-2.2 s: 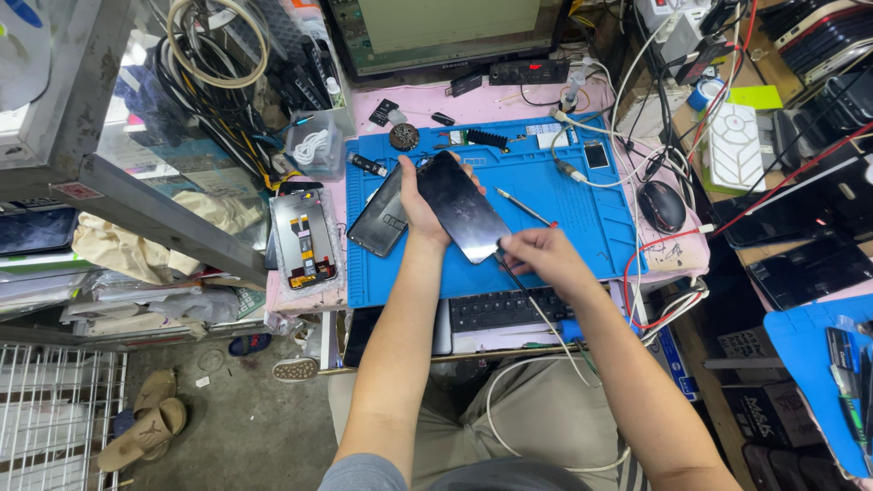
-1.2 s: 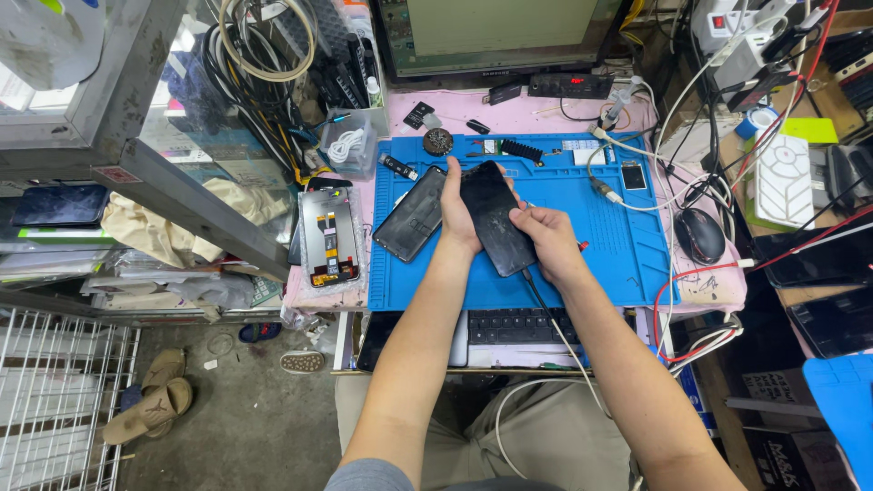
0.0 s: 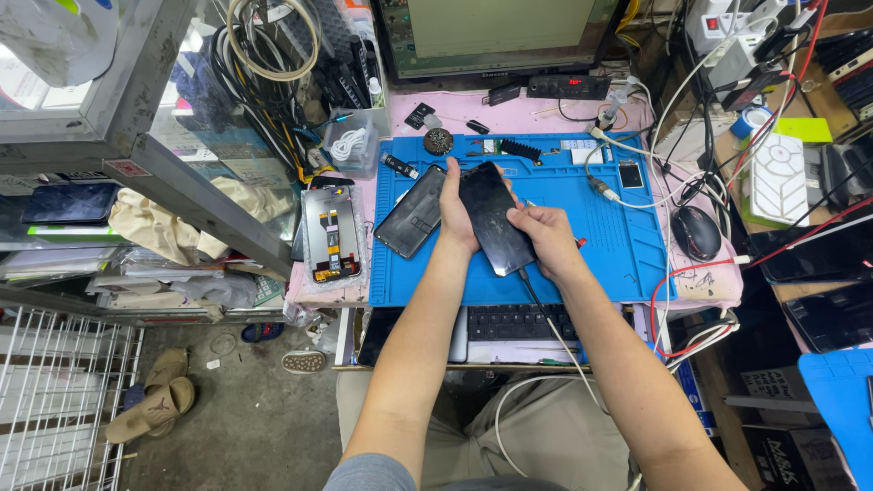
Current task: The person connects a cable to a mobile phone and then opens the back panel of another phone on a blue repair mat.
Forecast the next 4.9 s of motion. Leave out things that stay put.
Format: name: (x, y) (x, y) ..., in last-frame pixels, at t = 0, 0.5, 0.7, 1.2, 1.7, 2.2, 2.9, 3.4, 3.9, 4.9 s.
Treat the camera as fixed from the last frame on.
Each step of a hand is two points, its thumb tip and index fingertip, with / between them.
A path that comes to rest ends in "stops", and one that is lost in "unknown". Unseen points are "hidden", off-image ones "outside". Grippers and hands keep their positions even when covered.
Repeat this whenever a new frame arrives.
right hand: (512, 213)/(505, 224) (514, 214)/(507, 225) (513, 213)/(507, 224) (516, 214)/(510, 226) (511, 215)/(505, 226) (512, 216)/(507, 227) (513, 215)/(507, 227) (553, 232)/(554, 215) (687, 250)/(707, 233) (673, 236)/(682, 213)

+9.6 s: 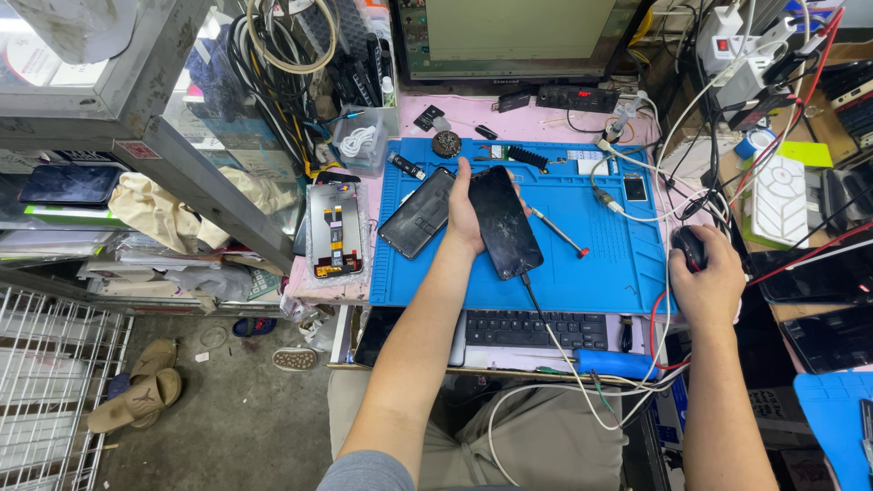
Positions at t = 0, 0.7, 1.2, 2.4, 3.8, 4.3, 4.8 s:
black smartphone: (505, 222) (505, 222) (504, 222) (504, 222) (511, 205) (477, 220) (484, 225)
white USB cable with black plug: (561, 349) (561, 349) (561, 349) (561, 349) (569, 352) (557, 374) (579, 364)
left hand: (454, 158)/(509, 180) (454, 157)/(508, 180) (454, 157)/(509, 180) (454, 157)/(508, 179) (450, 161)/(501, 160) (466, 178)/(481, 185) (462, 163)/(514, 179)
right hand: (677, 252)/(694, 234) (676, 252)/(684, 233) (677, 252)/(684, 233) (676, 252)/(685, 228) (526, 256)/(530, 268) (494, 286)/(503, 293) (517, 240)/(526, 225)

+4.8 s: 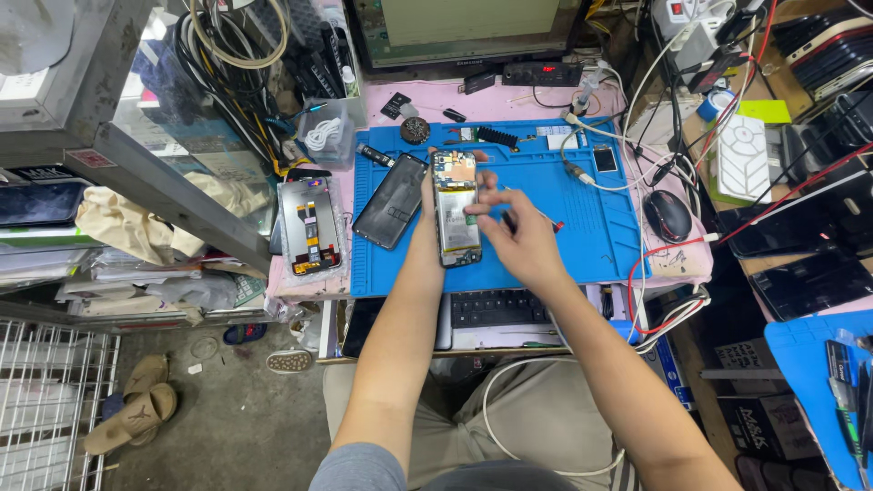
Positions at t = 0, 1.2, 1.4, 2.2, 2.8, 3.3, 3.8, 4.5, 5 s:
black smartphone: (457, 207) (466, 218) (464, 215) (469, 208) (468, 206) (461, 192) (460, 192) (462, 195) (481, 204)
white USB cable with black plug: (561, 334) (563, 331) (562, 330) (526, 360) (538, 339) (550, 335) (554, 324) (561, 324) (558, 331)
left hand: (429, 148)/(482, 159) (451, 147)/(513, 168) (444, 144)/(506, 167) (420, 156)/(455, 167) (398, 159)/(465, 158) (390, 153)/(448, 154) (386, 157)/(448, 155) (391, 150)/(449, 152) (418, 152)/(481, 168)
right hand: (488, 217)/(496, 202) (483, 206)/(487, 202) (493, 209)/(496, 201) (493, 255)/(503, 244) (505, 240)/(512, 232) (512, 239)/(509, 226) (509, 236)/(502, 227) (506, 237)/(501, 227) (520, 207)/(508, 213)

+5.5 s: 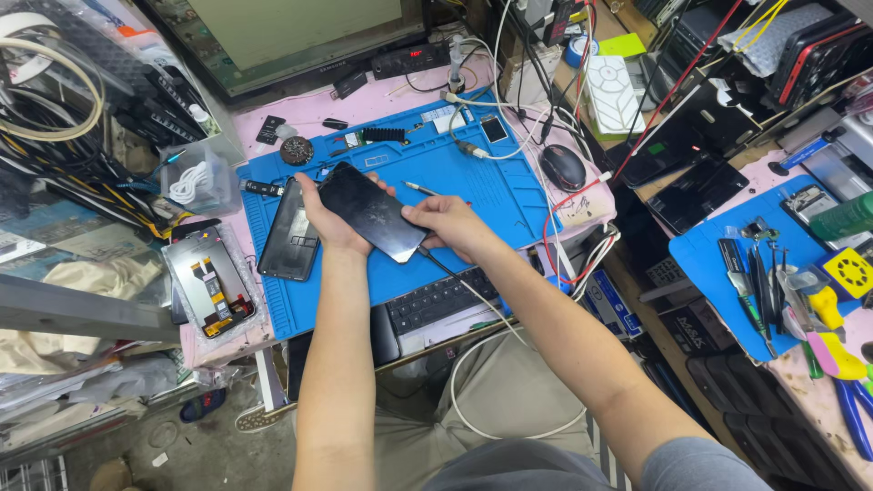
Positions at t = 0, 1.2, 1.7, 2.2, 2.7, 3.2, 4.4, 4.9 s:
left hand: (290, 177)/(358, 176) (290, 180)/(363, 181) (291, 180)/(360, 182) (296, 178)/(355, 171) (312, 175)/(347, 165) (309, 183)/(311, 155) unknown

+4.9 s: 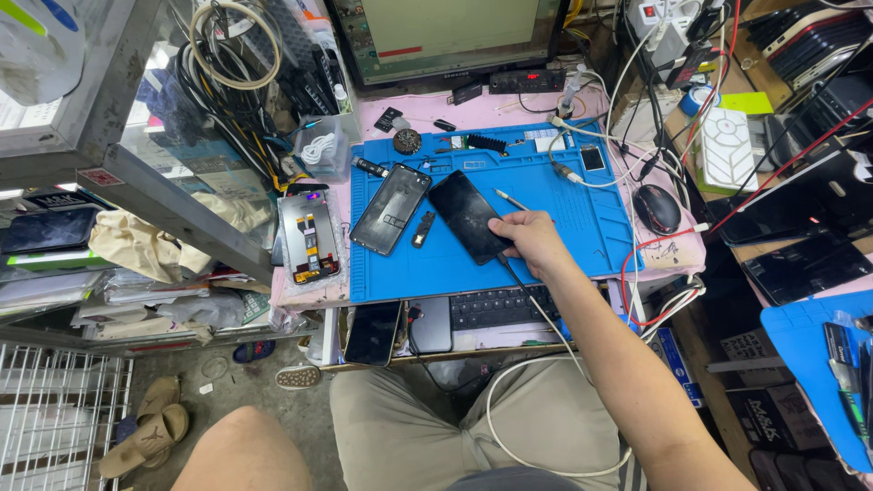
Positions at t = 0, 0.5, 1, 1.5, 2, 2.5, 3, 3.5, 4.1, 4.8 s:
right hand: (492, 222)/(492, 227) (490, 224)/(492, 229) (487, 227)/(495, 232) (485, 229)/(496, 227) (486, 233)/(498, 223) (487, 233)/(501, 221) (530, 201)/(530, 194) (558, 201)/(557, 184) (551, 203)/(549, 193) (549, 203)/(551, 195)

